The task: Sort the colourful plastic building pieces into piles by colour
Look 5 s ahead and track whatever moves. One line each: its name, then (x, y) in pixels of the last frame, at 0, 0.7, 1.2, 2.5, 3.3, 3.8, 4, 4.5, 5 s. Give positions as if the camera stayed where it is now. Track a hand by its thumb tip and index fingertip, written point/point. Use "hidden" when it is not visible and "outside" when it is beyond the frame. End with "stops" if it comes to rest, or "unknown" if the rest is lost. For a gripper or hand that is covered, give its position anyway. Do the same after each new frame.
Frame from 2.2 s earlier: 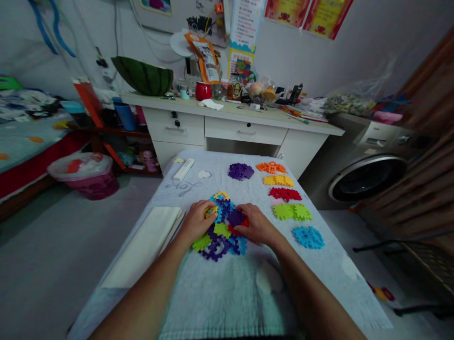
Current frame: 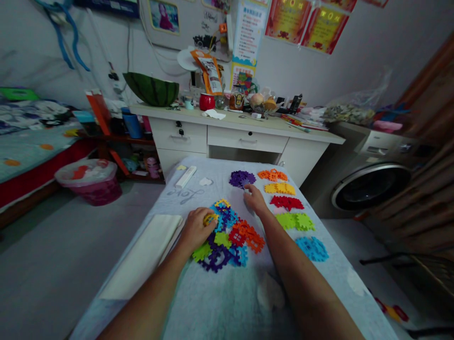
light blue cut-out piece: hidden (231, 218) (231, 218) (231, 215) (239, 206) (243, 204) (241, 209) (242, 212) (243, 213)
right hand: (245, 196)/(242, 188) (231, 206)/(231, 203) unknown

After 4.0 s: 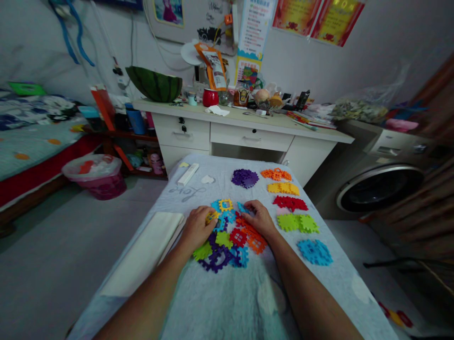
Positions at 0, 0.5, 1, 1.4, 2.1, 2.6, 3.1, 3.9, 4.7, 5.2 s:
light blue cut-out piece: (243, 209) (243, 212) (244, 213) (244, 211) (312, 251) (311, 250) (311, 250) hidden hidden hidden
yellow square frame piece: (226, 205) (226, 205) (226, 205) (226, 205) (226, 205) (226, 205) (227, 204) (261, 210) (267, 188) (273, 187)
right hand: (244, 213)/(244, 208) (245, 217)/(243, 204) (242, 220)/(242, 204) (245, 219)/(245, 203) (317, 258)/(307, 236) (260, 232)/(253, 218) (232, 211)/(226, 197) (260, 217)/(258, 208) (268, 194)/(264, 182) (277, 188)/(271, 179)

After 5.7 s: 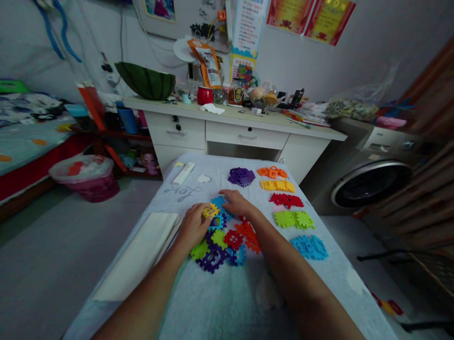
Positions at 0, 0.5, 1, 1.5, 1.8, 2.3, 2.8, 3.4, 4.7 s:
solid light blue square piece: (219, 201) (230, 196) (238, 207) (288, 226) (308, 245) stops
yellow cut-out square piece: (210, 211) (210, 211) (211, 212) (211, 214) (212, 213) (212, 214) (216, 214) (255, 195) (270, 185)
left hand: (209, 216)/(211, 207) (210, 217)/(212, 209) (210, 218)/(213, 210) (211, 219)/(211, 209) (211, 220)/(212, 208) (212, 220)/(211, 207) (213, 221)/(215, 203) (213, 217)/(214, 207) (218, 225)/(218, 215)
right hand: (224, 206)/(218, 194) (237, 196)/(232, 193) (240, 212)/(237, 202) (293, 234)/(283, 215) (313, 253)/(300, 232) (245, 235)/(239, 220) (221, 219)/(216, 204) (253, 201)/(254, 189) (253, 219)/(245, 214)

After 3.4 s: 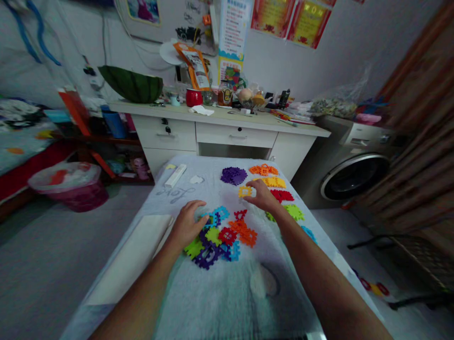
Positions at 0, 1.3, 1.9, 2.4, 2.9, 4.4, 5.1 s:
yellow cut-out square piece: (245, 192) (260, 182) (260, 182) hidden hidden hidden hidden
red triangle piece: (240, 214) (239, 215) (239, 205) (276, 186) (279, 191) hidden hidden
orange cut-out piece: (238, 227) (238, 227) (238, 227) (238, 227) (238, 227) (241, 209) (273, 168)
light blue ring square piece: (211, 220) (207, 219) (207, 220) (208, 219) (207, 219) (203, 215) (205, 214)
left hand: (206, 216)/(206, 206) (211, 223)/(211, 214) (211, 224)/(212, 214) (211, 224)/(212, 214) (211, 222)/(211, 213) (206, 218)/(207, 212) (207, 215)/(206, 209)
right hand: (245, 198)/(246, 187) (246, 215)/(238, 211) (245, 210)/(243, 211) (281, 191)/(279, 188) (283, 194)/(277, 191) (245, 212)/(246, 211) (276, 171)/(276, 171)

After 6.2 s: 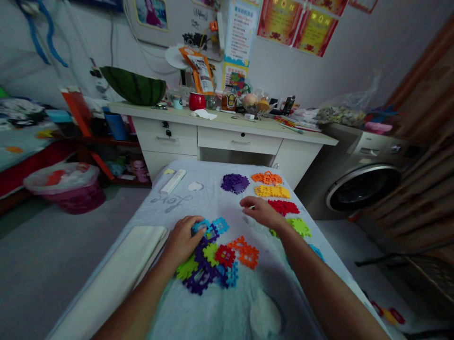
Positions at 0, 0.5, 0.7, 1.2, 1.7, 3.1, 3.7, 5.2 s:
light blue window piece: (220, 226) (225, 225) (236, 219) (292, 237) (304, 257) (298, 258) hidden hidden
light blue ring square piece: (201, 227) (202, 227) (201, 226) (204, 234) (203, 230) (238, 231) (264, 231) (317, 255)
left hand: (204, 228)/(204, 222) (202, 229)/(204, 222) (203, 229)/(204, 222) (201, 230)/(204, 222) (203, 229)/(202, 221) (205, 283)/(214, 230) (204, 292)/(216, 235) (212, 233)/(216, 230)
right hand: (245, 211)/(241, 206) (225, 233)/(222, 219) (237, 228)/(235, 214) (296, 246)/(290, 228) (303, 265)/(295, 243) (235, 234)/(241, 221) (264, 238)/(261, 221) (319, 255)/(307, 246)

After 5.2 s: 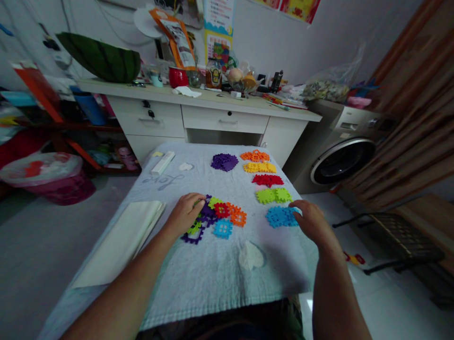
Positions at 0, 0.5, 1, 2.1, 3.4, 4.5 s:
orange triangle piece: (232, 209) (232, 205) (233, 202) (232, 199) (255, 152) (256, 151)
left hand: (204, 202)/(207, 200) (213, 222)/(215, 202) (209, 211)/(208, 198) (201, 235)/(200, 196) (209, 208)/(210, 197) (208, 208)/(210, 198)
right hand: (296, 213)/(287, 207) (230, 220)/(227, 208) (240, 200)/(238, 203) (240, 205)/(236, 201) (261, 155)/(259, 154) unknown

